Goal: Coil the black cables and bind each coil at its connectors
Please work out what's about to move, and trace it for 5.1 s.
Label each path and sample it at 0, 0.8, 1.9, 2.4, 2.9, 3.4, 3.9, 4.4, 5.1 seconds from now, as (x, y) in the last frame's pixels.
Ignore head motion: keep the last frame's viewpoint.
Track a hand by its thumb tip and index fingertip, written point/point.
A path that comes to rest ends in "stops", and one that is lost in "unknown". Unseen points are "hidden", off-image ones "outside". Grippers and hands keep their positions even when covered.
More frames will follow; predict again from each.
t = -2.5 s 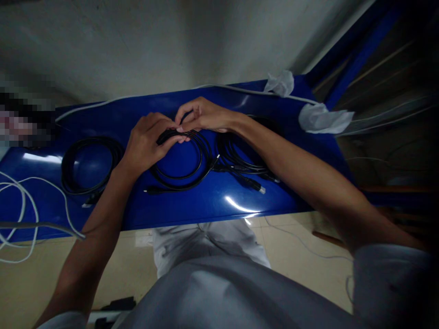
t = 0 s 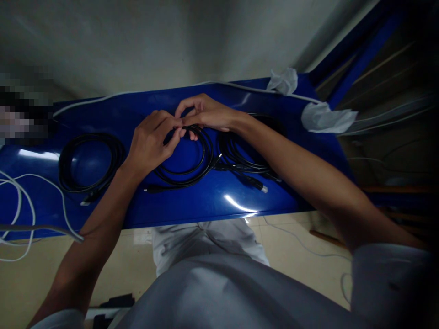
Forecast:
coiled black cable: (182, 157) (183, 156) (182, 157) (182, 157) (182, 157) (181, 156) (165, 152) (87, 159) (92, 163)
left hand: (182, 132)/(182, 129) (182, 131)/(181, 128) (179, 130)/(177, 127) (179, 130)/(177, 129) (190, 144)/(187, 137) (193, 189)/(192, 174) (172, 189)/(180, 175) (87, 196)/(99, 173) (103, 191)/(98, 178)
right hand: (175, 128)/(178, 123) (178, 139)/(179, 126) (176, 134)/(177, 126) (176, 134)/(176, 125) (178, 133)/(178, 125) (177, 134)/(180, 123) (169, 123)/(165, 114) (95, 132)/(91, 127) (140, 146)/(139, 139)

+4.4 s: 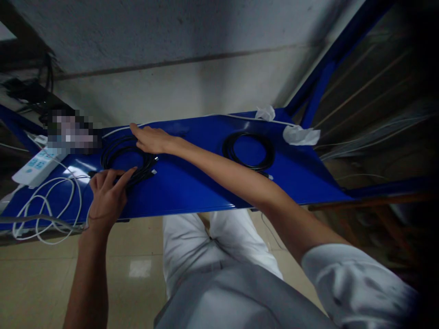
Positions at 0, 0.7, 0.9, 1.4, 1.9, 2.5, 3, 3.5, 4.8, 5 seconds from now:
coiled black cable: (248, 152) (248, 152) (248, 152) (255, 152) (250, 150) (224, 106) (208, 135) (213, 133) (208, 133) (209, 134)
left hand: (127, 186)/(139, 169) (135, 186)/(134, 176) (145, 178)/(143, 166) (211, 135)/(210, 132) (209, 140)/(210, 137) (216, 138)/(214, 133) (208, 125)/(210, 130) (184, 117)/(201, 128) (193, 118)/(195, 125) (193, 119)/(195, 125)
right hand: (138, 144)/(136, 140) (168, 153)/(167, 149) (220, 162)/(216, 146) (254, 174)/(251, 168) (262, 160)/(266, 159) (234, 123)/(243, 114) (213, 152)/(219, 146) (212, 147)/(219, 146) (202, 159)/(203, 156) (200, 159)/(204, 154)

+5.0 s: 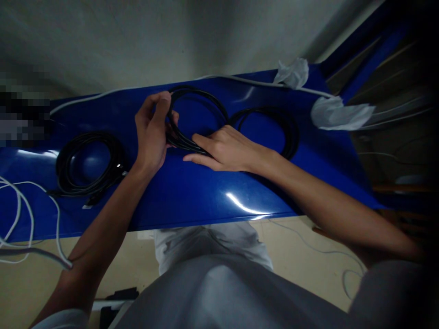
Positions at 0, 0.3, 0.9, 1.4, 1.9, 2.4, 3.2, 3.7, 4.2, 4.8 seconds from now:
coiled black cable: (197, 121) (189, 120) (195, 140) (189, 149) (189, 145) stops
left hand: (170, 88)/(176, 99) (152, 73)/(168, 93) (186, 123)/(181, 117) (182, 123)/(185, 120) (184, 117)/(181, 111) (161, 109)/(157, 90) (172, 113)/(178, 105) (170, 117)/(163, 112) (163, 116)/(162, 117) (167, 106)/(157, 110)
right hand: (186, 159)/(194, 145) (190, 153)/(198, 141) (190, 183)/(204, 165) (185, 175)/(194, 155) (185, 121)/(184, 118) (187, 120)/(184, 118) (186, 121)/(185, 118) (187, 120)/(184, 118) (193, 121)/(184, 119) (194, 121)/(185, 119)

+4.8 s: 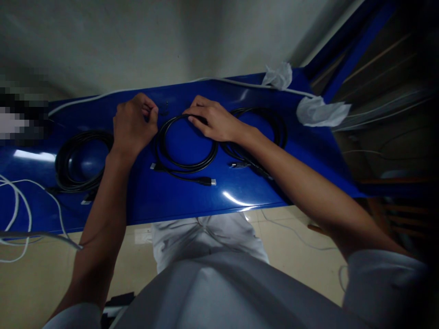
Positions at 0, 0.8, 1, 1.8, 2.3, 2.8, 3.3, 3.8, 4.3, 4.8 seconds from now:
left hand: (164, 106)/(154, 110) (171, 102)/(170, 106) (188, 114)/(187, 112) (187, 112)/(189, 108) (185, 110)/(184, 115) (184, 113)/(182, 117) (185, 116)/(183, 119) stops
right hand: (189, 119)/(181, 118) (187, 120)/(182, 118) (187, 121)/(183, 118) (190, 118)/(181, 117) (191, 114)/(183, 115) (190, 118)/(185, 117) (192, 109)/(191, 112) (194, 107)/(188, 111) (196, 107)/(190, 111) (197, 109)/(190, 116)

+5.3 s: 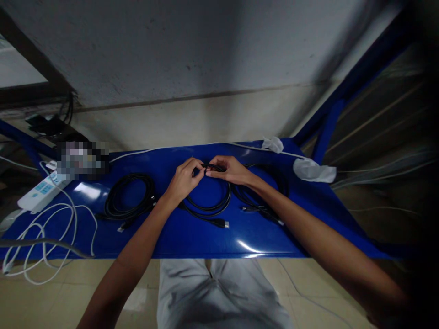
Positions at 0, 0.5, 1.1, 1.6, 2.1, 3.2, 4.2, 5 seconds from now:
left hand: (204, 169)/(203, 171) (204, 169)/(204, 172) (203, 169)/(203, 170) (203, 169)/(203, 170) (203, 169)/(203, 170) (202, 170)/(202, 171) (205, 174)/(209, 175) (206, 175)/(210, 176)
right hand: (207, 173)/(210, 170) (207, 171)/(209, 169) (207, 171)/(208, 168) (207, 171)/(209, 171) (209, 171)/(208, 171) (211, 172)/(209, 172) (211, 171)/(207, 170) (216, 176)/(212, 178)

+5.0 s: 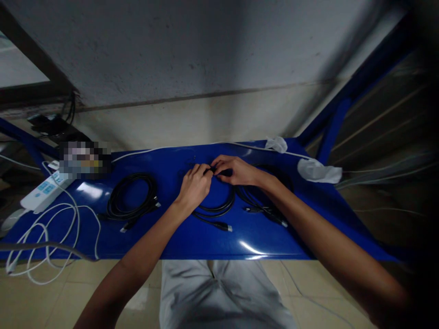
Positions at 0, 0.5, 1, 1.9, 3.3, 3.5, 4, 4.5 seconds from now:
coiled black cable: (211, 193) (211, 193) (211, 192) (211, 192) (210, 190) (210, 189) (210, 180) (210, 181)
left hand: (209, 176)/(213, 177) (210, 175)/(213, 176) (210, 175)/(212, 175) (212, 172)/(213, 172) (185, 166)/(183, 160) (185, 170)/(182, 166) (187, 177)/(184, 173) (185, 180)/(185, 174)
right hand: (219, 177)/(214, 178) (215, 175)/(212, 178) (216, 170)/(213, 173) (212, 167)/(211, 169) (213, 168)/(211, 168) (213, 166)/(210, 167) (209, 167)/(208, 161) (210, 203)/(206, 198)

